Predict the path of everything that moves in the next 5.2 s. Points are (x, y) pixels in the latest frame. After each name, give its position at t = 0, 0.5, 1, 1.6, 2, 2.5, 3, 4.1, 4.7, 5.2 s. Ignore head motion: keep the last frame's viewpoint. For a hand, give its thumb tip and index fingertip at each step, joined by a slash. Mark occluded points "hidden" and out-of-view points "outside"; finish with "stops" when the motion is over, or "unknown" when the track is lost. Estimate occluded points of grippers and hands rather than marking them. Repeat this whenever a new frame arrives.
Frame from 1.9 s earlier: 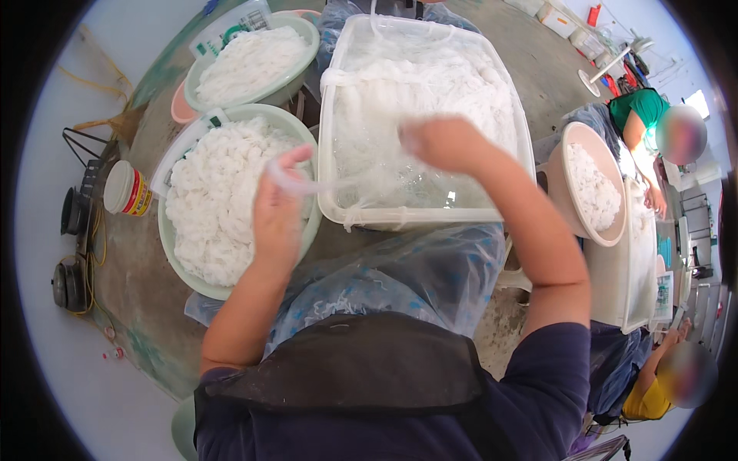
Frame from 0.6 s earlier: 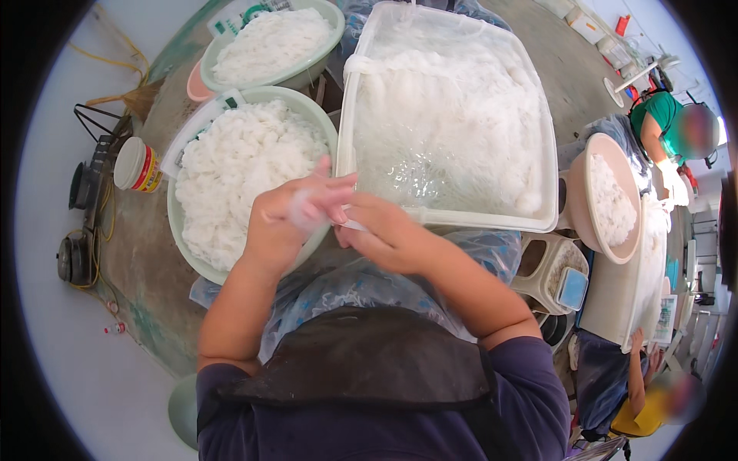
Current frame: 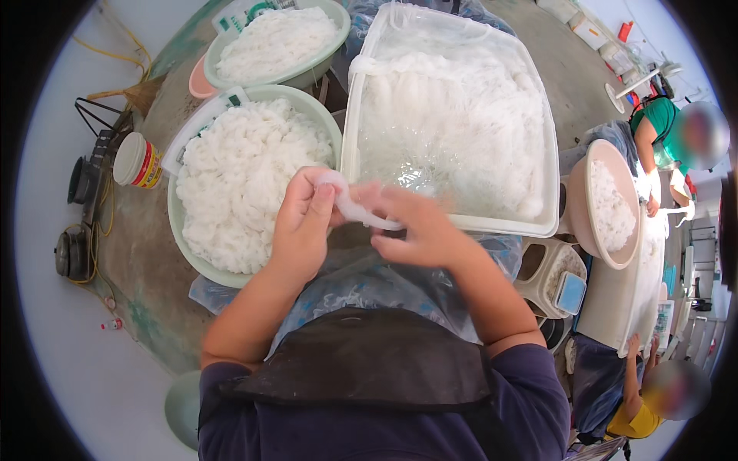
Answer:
white noodle strand bundle: (346, 202) (368, 225) (351, 220) (339, 214) (326, 197) (347, 216) (363, 221) (343, 235) (359, 236) (344, 215)
left hand: (316, 181)/(332, 179) (368, 219)/(387, 193) (359, 216)/(370, 206) (327, 201)/(338, 201) (323, 186)/(331, 182) (362, 222)/(367, 197) (361, 234)/(366, 224) (372, 243)/(377, 202) (357, 243)/(357, 232) (323, 181)/(338, 184)
right hand: (384, 237)/(383, 229) (400, 278)/(396, 269) (369, 234)/(366, 227) (391, 228)/(398, 223) (397, 236)/(396, 239) (393, 263)/(380, 248) (377, 242)/(380, 235) (425, 244)/(403, 247) (372, 248)/(380, 246) (378, 269)/(373, 263)

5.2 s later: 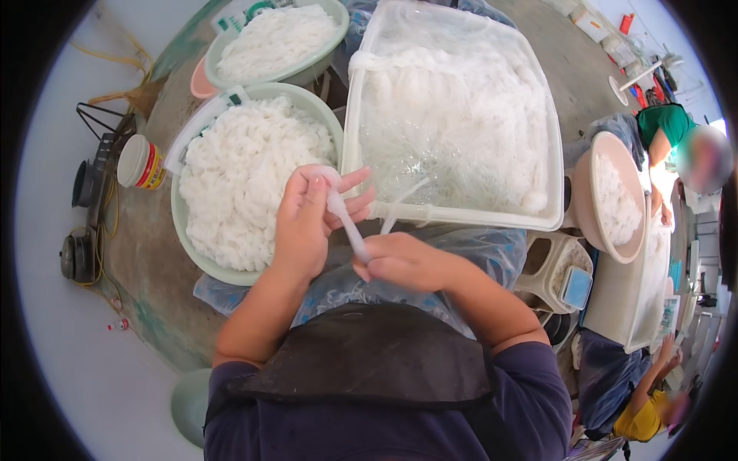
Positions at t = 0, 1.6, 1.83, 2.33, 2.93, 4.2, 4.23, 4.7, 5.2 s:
white noodle strand bundle: (341, 211) (359, 209) (358, 209) hidden hidden hidden hidden hidden hidden
white noodle strand bundle: hidden hidden hidden hidden (366, 229) (312, 131) (320, 139) (225, 121) (270, 156)
left hand: (319, 178)/(334, 180) (337, 215)/(343, 212) (328, 202)/(338, 198) (338, 192)/(345, 173) (359, 228)/(364, 242) (184, 162)/(180, 183) (239, 158)/(234, 176) (61, 161)/(68, 172) unknown
right hand: (378, 265)/(373, 259) (417, 233)/(424, 232) (396, 236)/(393, 230) (401, 209)/(398, 203) (370, 282)/(358, 255) (414, 176)/(420, 139) (416, 185)/(420, 153) (365, 161)/(358, 153) (472, 14)/(447, 16)

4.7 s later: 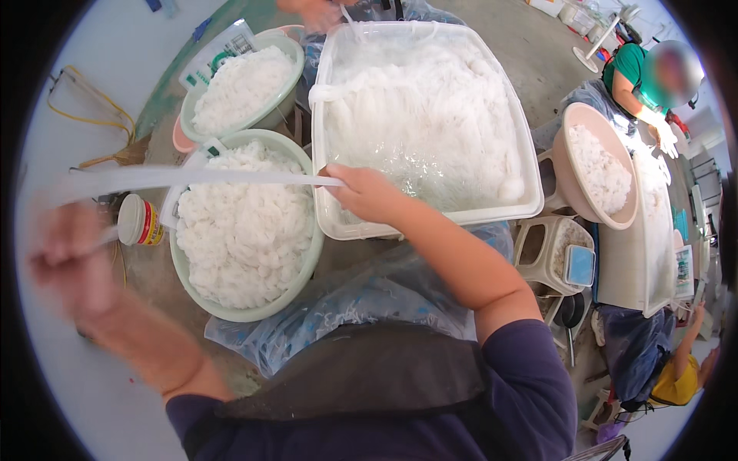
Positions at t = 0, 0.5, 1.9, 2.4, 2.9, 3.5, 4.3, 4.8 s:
white noodle strand bundle: (202, 175) (246, 198) (321, 250) (323, 244) (350, 248) (326, 99) (340, 247) (334, 236)
right hand: (335, 188)/(330, 182) (394, 30)/(374, 39) (340, 256)/(341, 250) (354, 255)/(353, 241) (367, 286)/(380, 282) (378, 280)/(374, 262) (365, 256)/(367, 254) (351, 251)/(352, 245)

